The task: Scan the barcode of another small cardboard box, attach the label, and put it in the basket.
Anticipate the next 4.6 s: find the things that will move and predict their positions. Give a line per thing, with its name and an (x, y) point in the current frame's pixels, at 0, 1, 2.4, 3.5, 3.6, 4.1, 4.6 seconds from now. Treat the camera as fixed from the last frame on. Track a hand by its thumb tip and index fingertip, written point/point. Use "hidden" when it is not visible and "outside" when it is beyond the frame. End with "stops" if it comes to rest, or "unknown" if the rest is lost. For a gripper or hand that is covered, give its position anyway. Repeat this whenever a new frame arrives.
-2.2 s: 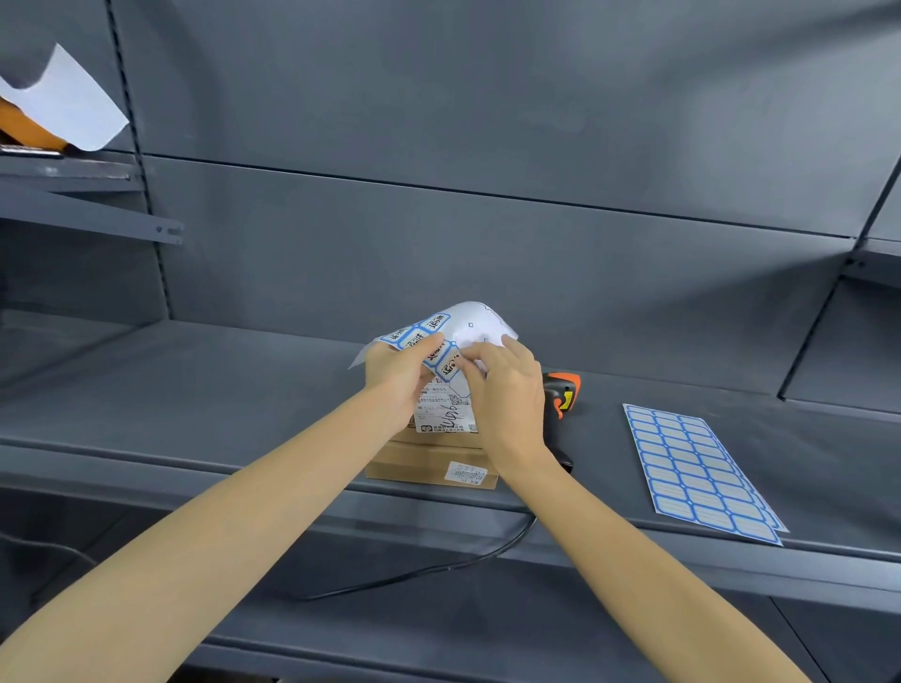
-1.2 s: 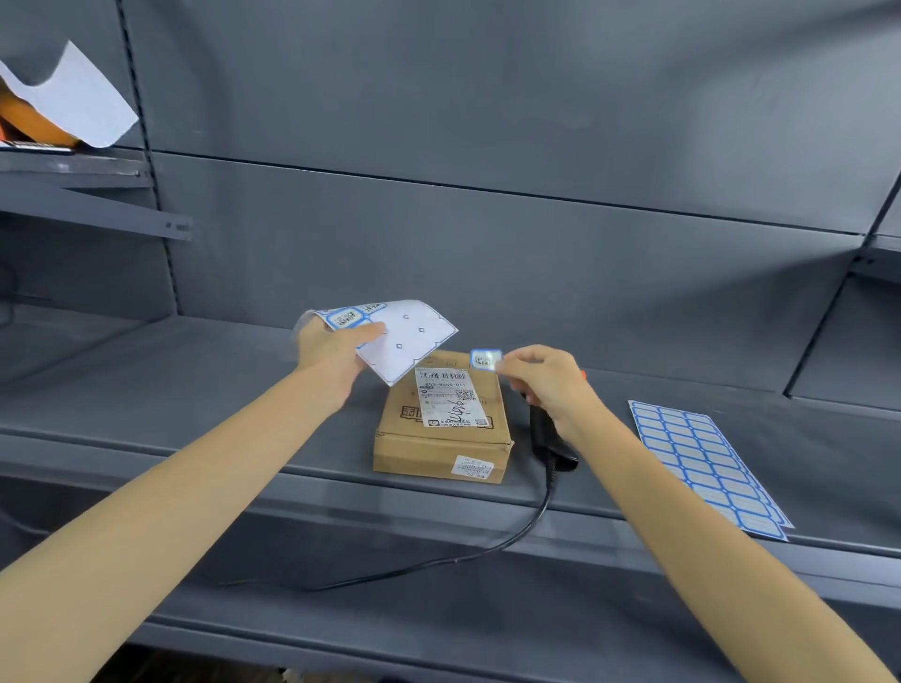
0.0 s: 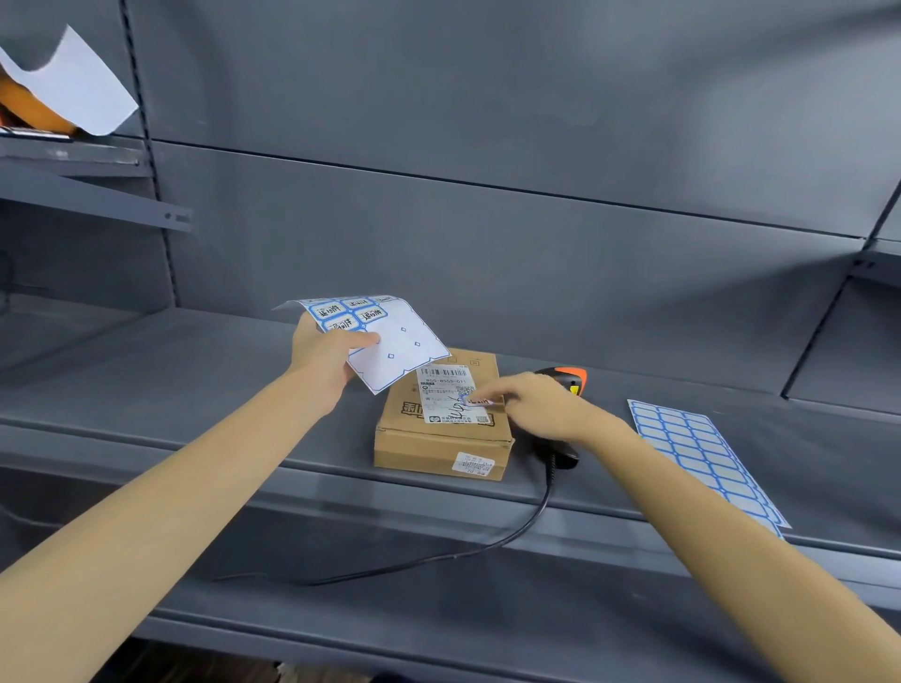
small cardboard box: (443, 418) (443, 418) outside outside outside outside outside
partly used sheet of handwritten labels: (377, 335) (711, 449) (677, 444) stops
small blue-bordered sticker: (479, 400) (476, 401) outside outside outside outside outside
left hand: (380, 345)/(356, 310) (448, 390)/(425, 378) (850, 496)/(744, 424) outside outside outside outside
right hand: (510, 398)/(466, 395) (720, 438)/(733, 454) outside outside outside outside outside

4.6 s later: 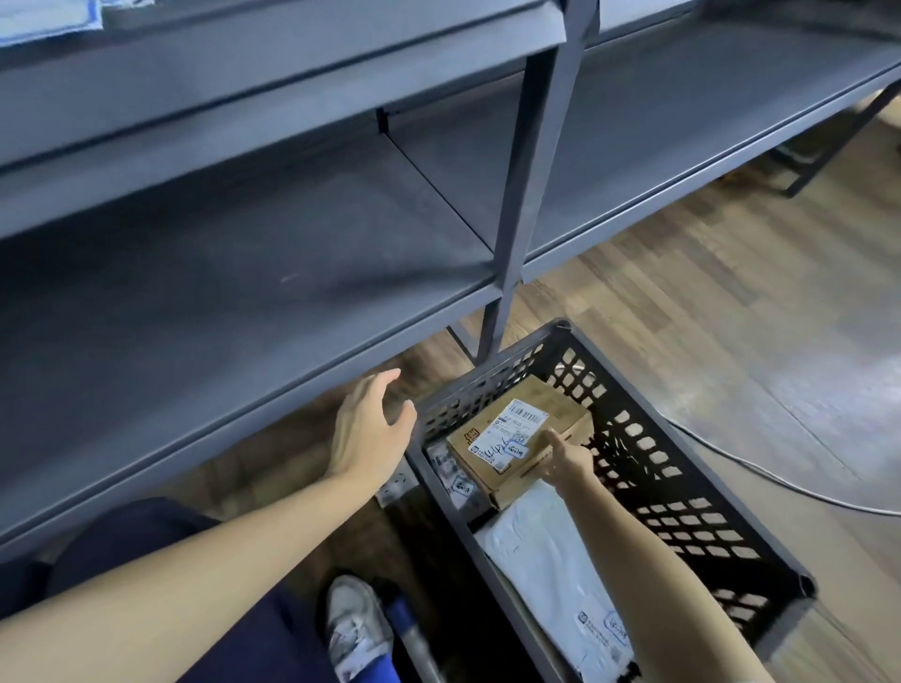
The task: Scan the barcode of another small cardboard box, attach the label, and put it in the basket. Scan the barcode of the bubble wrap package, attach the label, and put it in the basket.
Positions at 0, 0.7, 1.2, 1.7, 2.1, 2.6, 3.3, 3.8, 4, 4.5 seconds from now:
small blue-bordered sticker: (515, 449) hidden hidden (492, 527) hidden hidden hidden hidden hidden hidden
left hand: (406, 399)/(399, 367) (408, 404)/(401, 370) (416, 403)/(403, 365) (466, 395)/(458, 335) (76, 10)/outside unknown
right hand: (543, 437)/(541, 446) (538, 451)/(555, 448) (529, 442)/(540, 436) (570, 365)/(587, 343) outside unknown

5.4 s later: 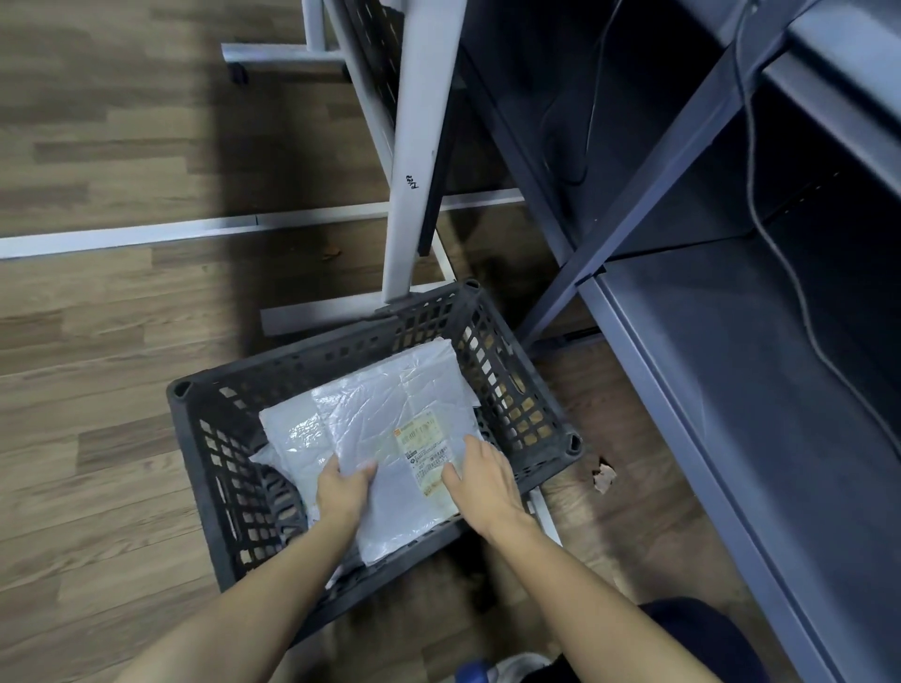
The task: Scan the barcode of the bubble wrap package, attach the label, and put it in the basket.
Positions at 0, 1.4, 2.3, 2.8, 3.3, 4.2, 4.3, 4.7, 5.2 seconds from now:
white bubble wrap package: (401, 444) outside hidden hidden hidden hidden hidden hidden hidden
left hand: (375, 461)/(354, 456) outside unknown

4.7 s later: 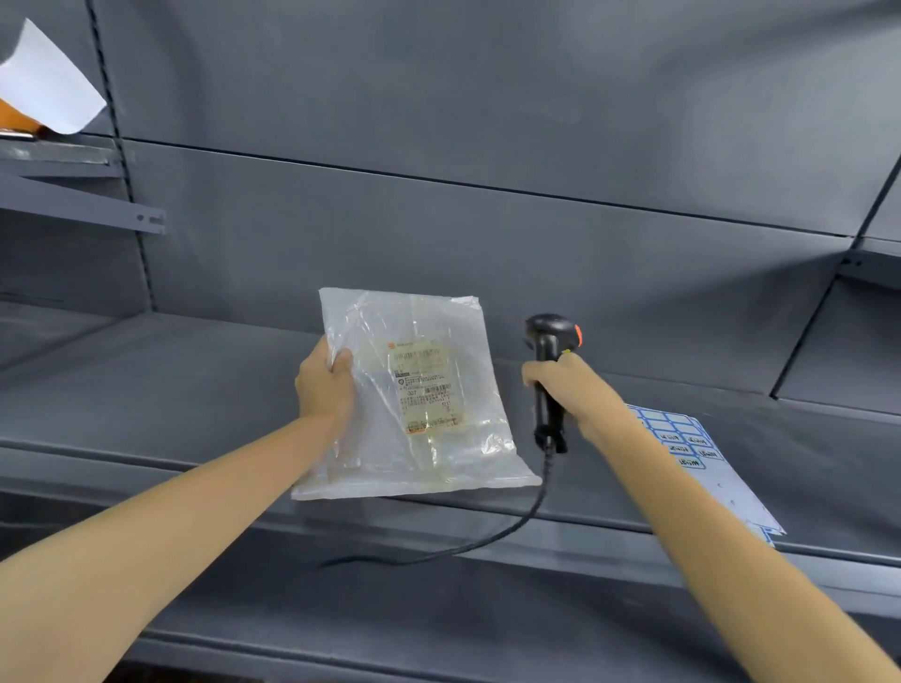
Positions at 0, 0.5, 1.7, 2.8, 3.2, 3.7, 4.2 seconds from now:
partly used sheet of handwritten labels: (707, 465) (707, 465) (704, 459) (461, 372) (449, 354) (452, 371) (432, 366)
small blue-bordered sticker: (687, 462) (687, 462) (693, 459) (464, 361) (466, 353) (463, 365) (449, 352)
white bubble wrap package: (412, 397) (436, 429) (440, 455) stops
black and orange barcode scanner: (550, 373) (566, 405) (579, 419) stops
left hand: (338, 357)/(352, 348) (379, 386)/(351, 378) (427, 397)/(429, 377) (447, 355)/(452, 345) (449, 348)/(458, 336) (446, 355)/(453, 344) (416, 341)/(420, 333)
right hand: (522, 377)/(538, 380) (534, 420)/(558, 424) (709, 466)/(730, 469) (491, 354)/(508, 326) (474, 350)/(479, 341) (474, 353)/(476, 355) (463, 354)/(465, 356)

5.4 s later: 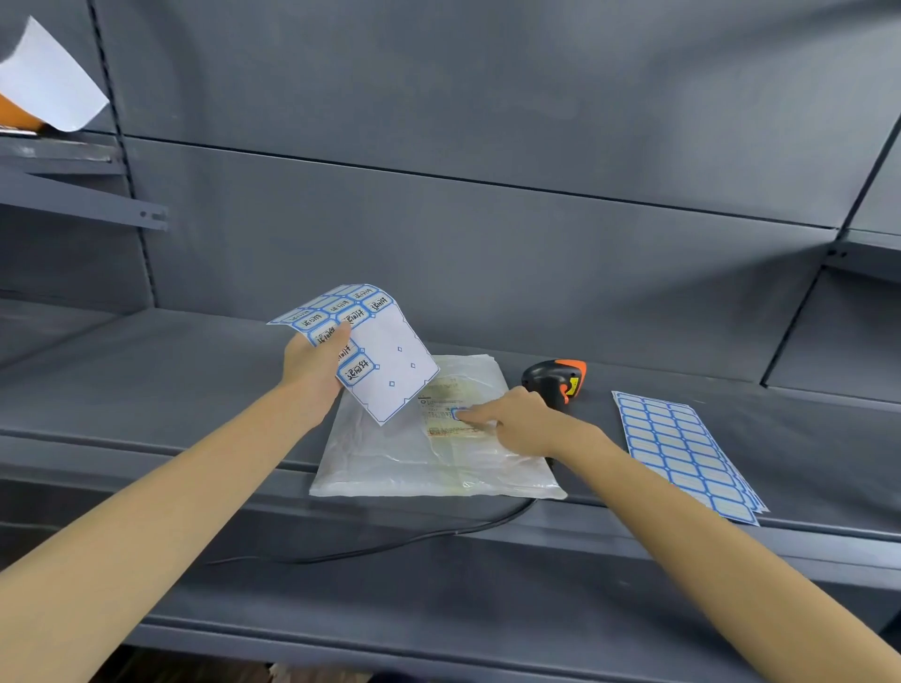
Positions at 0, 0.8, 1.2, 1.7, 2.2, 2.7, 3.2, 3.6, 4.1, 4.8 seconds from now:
partly used sheet of handwritten labels: (363, 346) (601, 344) (697, 448) stops
small blue-bordered sticker: (459, 414) (468, 412) (468, 412) (466, 414) (452, 389) (748, 408) outside outside outside outside
white bubble wrap package: (429, 432) (429, 432) (429, 432) (441, 435) (418, 405) (716, 437) outside outside outside outside
left hand: (348, 329)/(345, 317) (449, 344)/(435, 337) (410, 399)/(381, 373) (409, 412)/(358, 396) (382, 358)/(357, 356) (637, 379)/(593, 348) outside/(837, 621) outside outside outside
right hand: (506, 413)/(452, 412) (625, 327)/(620, 331) (713, 444)/(742, 456) (574, 369)/(584, 352) (548, 360)/(551, 329) (869, 364)/(879, 306) outside outside outside outside

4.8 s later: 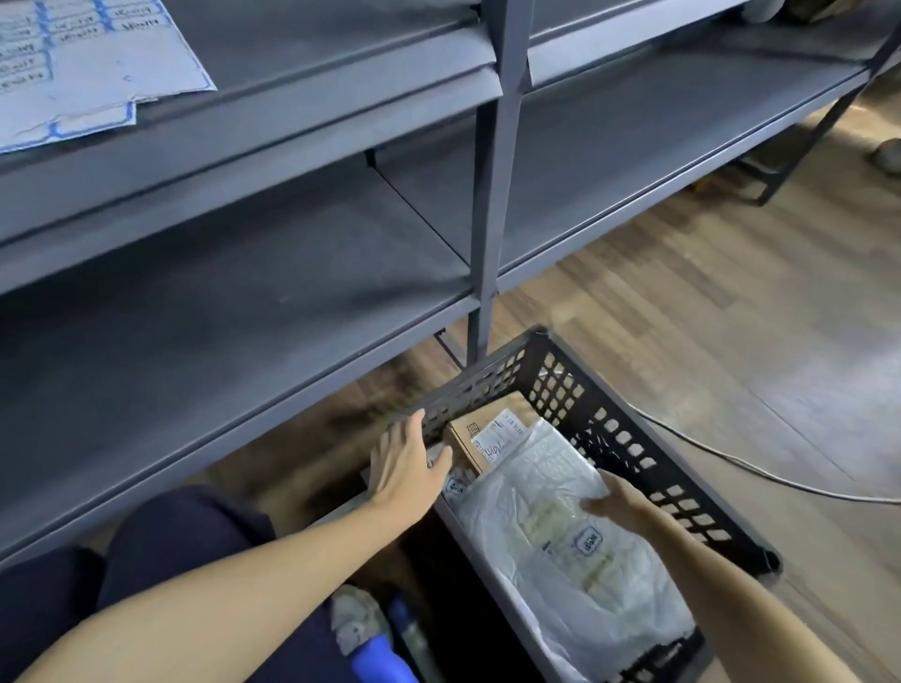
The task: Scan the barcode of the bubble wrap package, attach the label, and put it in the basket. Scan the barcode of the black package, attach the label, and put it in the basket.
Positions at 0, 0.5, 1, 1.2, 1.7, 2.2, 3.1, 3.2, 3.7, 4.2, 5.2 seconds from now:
white bubble wrap package: (566, 552) (529, 572) (529, 572) (529, 572) (529, 572) hidden hidden hidden hidden hidden hidden
left hand: (446, 439)/(417, 402) (466, 453)/(440, 402) (447, 417)/(434, 362) (428, 360)/(419, 301) outside unknown
right hand: (582, 510)/(587, 492) (568, 545)/(577, 508) (533, 397)/(554, 358) (546, 298)/(576, 249) outside unknown

